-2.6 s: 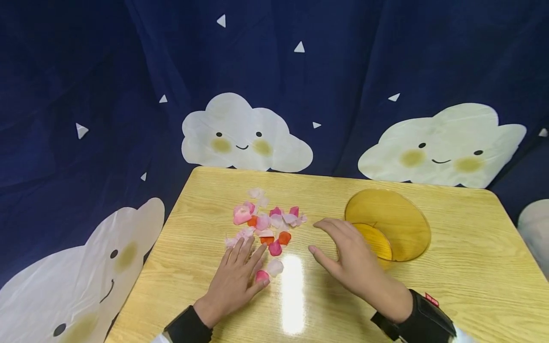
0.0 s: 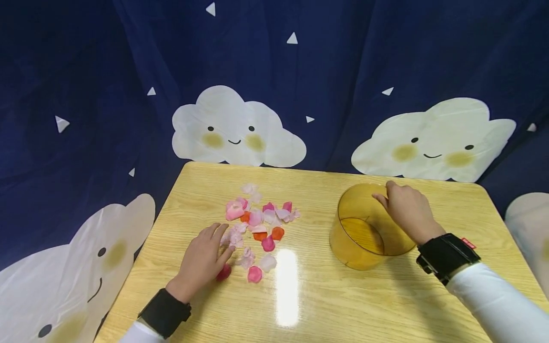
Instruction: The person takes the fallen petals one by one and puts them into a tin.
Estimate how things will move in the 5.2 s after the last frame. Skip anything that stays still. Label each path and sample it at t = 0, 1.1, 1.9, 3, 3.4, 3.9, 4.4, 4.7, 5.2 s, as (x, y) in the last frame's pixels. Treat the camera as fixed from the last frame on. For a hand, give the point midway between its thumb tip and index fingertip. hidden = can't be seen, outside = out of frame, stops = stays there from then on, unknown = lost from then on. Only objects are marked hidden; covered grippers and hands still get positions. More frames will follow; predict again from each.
small pale pink petal: (225, 239) (225, 239) (218, 239) (223, 229) (235, 224) (254, 221) (281, 216) (294, 213) (317, 215)
left hand: (233, 238) (218, 241) (213, 239) (219, 231) (230, 226) (248, 229) (271, 220) (285, 214) (305, 214)

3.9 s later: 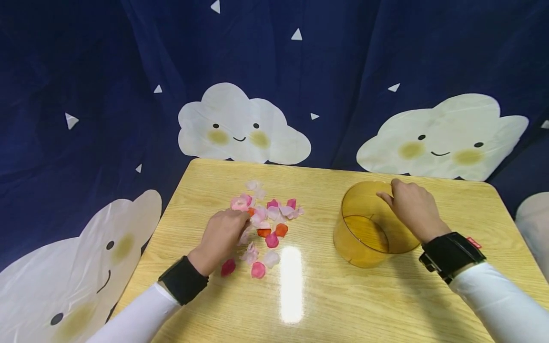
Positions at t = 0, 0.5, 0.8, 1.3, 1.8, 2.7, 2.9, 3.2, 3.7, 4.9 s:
small pale pink petal: (256, 217) (284, 213) (297, 210) (319, 213) (343, 215) (368, 223) (369, 228) (371, 232) hidden (355, 237)
left hand: (251, 225) (274, 217) (288, 211) (308, 211) (330, 209) (356, 212) (358, 219) (362, 222) (360, 223) (316, 195)

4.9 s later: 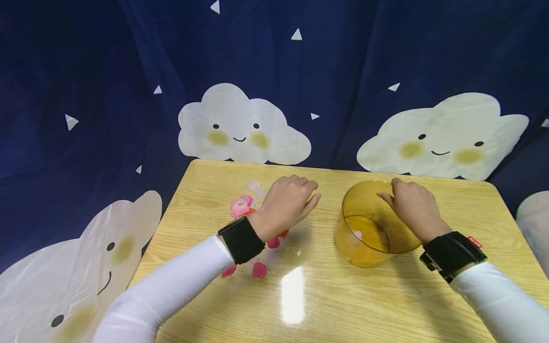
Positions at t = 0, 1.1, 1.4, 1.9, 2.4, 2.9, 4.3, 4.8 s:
ruffled pale pink petal: hidden (251, 255) (251, 255) (251, 255) (253, 257) (252, 257) (248, 229) (247, 218)
left hand: (317, 195) (266, 212) (262, 226) (255, 244) (249, 253) (248, 256) (244, 230) (246, 214)

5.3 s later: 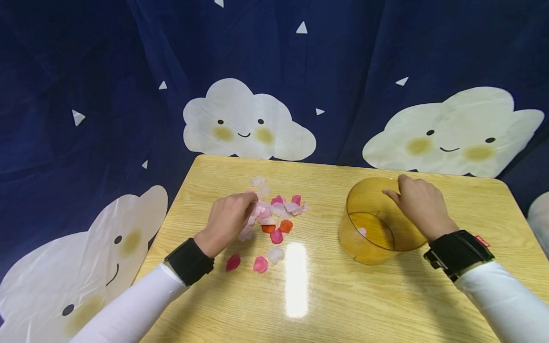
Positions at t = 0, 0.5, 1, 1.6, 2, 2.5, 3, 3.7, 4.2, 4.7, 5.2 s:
ruffled pale pink petal: (261, 210) (276, 208) (289, 206) (307, 207) (324, 207) (352, 216) (369, 221) (377, 235) (352, 246) stops
left hand: (258, 204) (274, 207) (284, 207) (303, 206) (321, 205) (349, 212) (365, 213) (371, 226) (369, 222) (333, 213) (295, 211)

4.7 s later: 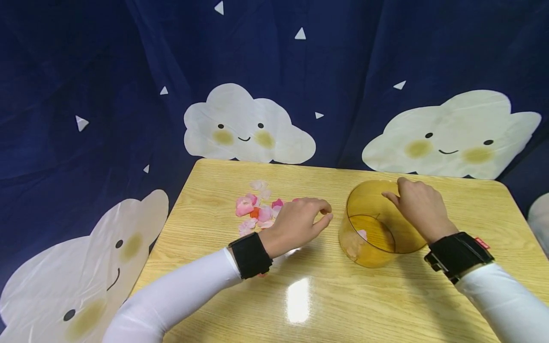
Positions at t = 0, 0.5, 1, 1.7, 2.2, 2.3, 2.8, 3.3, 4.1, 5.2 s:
frilly pale pink petal: (247, 227) hidden hidden hidden (252, 225) (252, 225) (250, 224) (250, 223) (253, 208) (264, 206)
left hand: (333, 215) (295, 213) (275, 209) (257, 229) (254, 238) (253, 238) (249, 238) (246, 233) (248, 217) (260, 211)

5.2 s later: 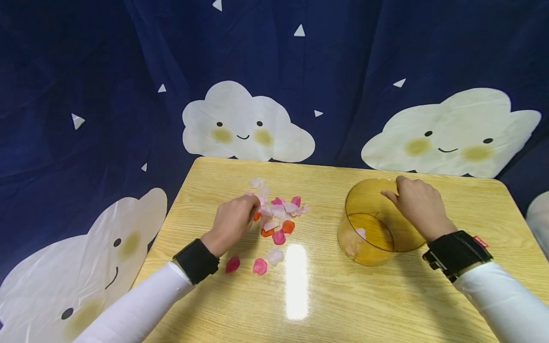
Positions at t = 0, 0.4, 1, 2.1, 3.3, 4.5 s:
frilly pale pink petal: (263, 205) (277, 205) (297, 204) (327, 202) (381, 227) (374, 242)
left hand: (259, 209) (272, 209) (288, 209) (318, 205) (362, 224) (348, 211)

